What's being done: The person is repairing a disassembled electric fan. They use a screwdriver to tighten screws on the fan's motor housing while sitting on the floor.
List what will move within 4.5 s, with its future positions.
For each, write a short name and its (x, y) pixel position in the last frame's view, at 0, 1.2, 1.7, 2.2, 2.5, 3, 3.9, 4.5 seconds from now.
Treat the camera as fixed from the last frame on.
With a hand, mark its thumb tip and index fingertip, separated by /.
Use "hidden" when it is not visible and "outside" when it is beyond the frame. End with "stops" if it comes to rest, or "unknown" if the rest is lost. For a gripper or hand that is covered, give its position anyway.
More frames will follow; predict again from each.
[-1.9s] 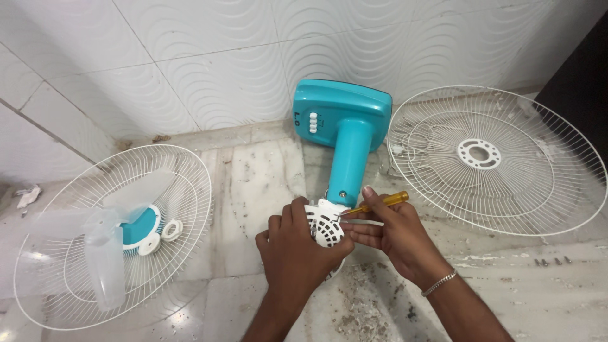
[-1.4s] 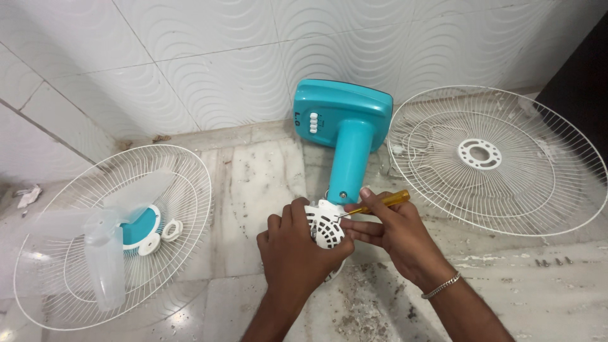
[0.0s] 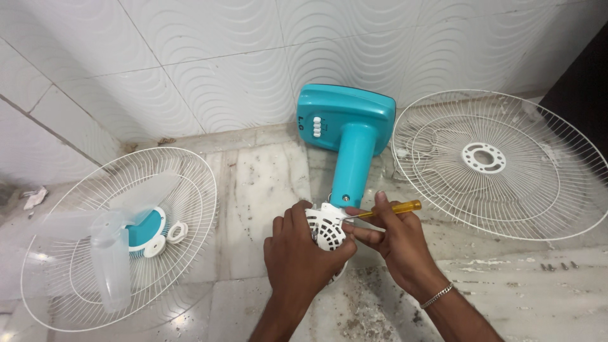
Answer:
yellow-handled screwdriver: (388, 210) (366, 220) (361, 220) (355, 215) (348, 215) (355, 213) (369, 196) (367, 197)
left hand: (347, 242)/(307, 209) (359, 257)/(311, 210) (346, 257)/(314, 211) (346, 258)/(318, 214) (346, 257)/(319, 215) (345, 256)/(317, 216) (350, 287)/(329, 212) (349, 286)/(328, 216)
right hand: (384, 191)/(363, 208) (349, 232)/(341, 216) (345, 231)/(338, 223) (346, 227)/(340, 220) (346, 230)/(339, 212) (345, 226)/(340, 206) (370, 193)/(376, 182) (371, 202)/(374, 172)

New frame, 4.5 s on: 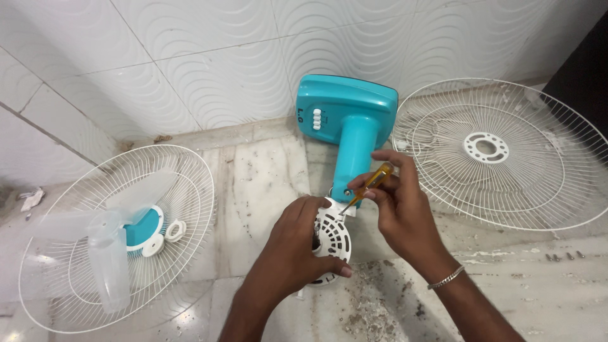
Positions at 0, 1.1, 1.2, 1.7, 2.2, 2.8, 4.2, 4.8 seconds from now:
left hand: (351, 276)/(329, 207) (360, 269)/(345, 213) (360, 264)/(347, 212) (353, 263)/(351, 219) (353, 264)/(346, 216) (348, 211)/(343, 214) (353, 217)/(343, 215) (347, 221)/(344, 216)
right hand: (371, 191)/(374, 161) (377, 183)/(379, 170) (377, 185)/(379, 170) (380, 187)/(379, 174) (379, 188)/(379, 175) (377, 187)/(378, 173) (375, 190)/(375, 177) (375, 191)/(374, 178)

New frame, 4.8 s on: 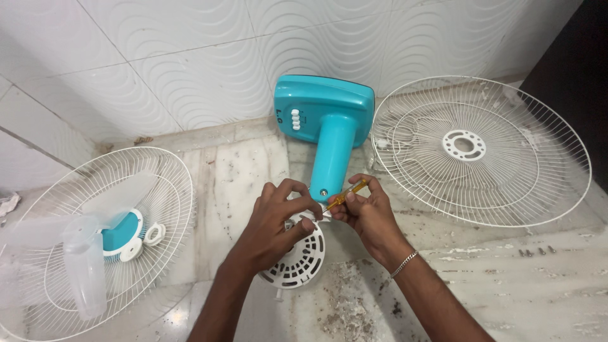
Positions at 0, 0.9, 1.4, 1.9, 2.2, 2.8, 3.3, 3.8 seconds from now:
yellow-handled screwdriver: (345, 196) (344, 197) (346, 195) (363, 201) (339, 215) (331, 213) (345, 208) (343, 213)
left hand: (317, 224)/(316, 219) (314, 222)/(307, 210) (315, 221)/(308, 227) (310, 218)/(306, 218) (309, 220)/(297, 191) (316, 220)/(293, 180) (288, 198)/(274, 173) (301, 296)/(286, 214)
right hand: (350, 192)/(350, 179) (350, 193)/(350, 180) (350, 191)/(353, 177) (358, 199)/(345, 181) (317, 221)/(313, 211) (319, 218)/(316, 209) (323, 219)/(330, 204) (326, 219)/(329, 214)

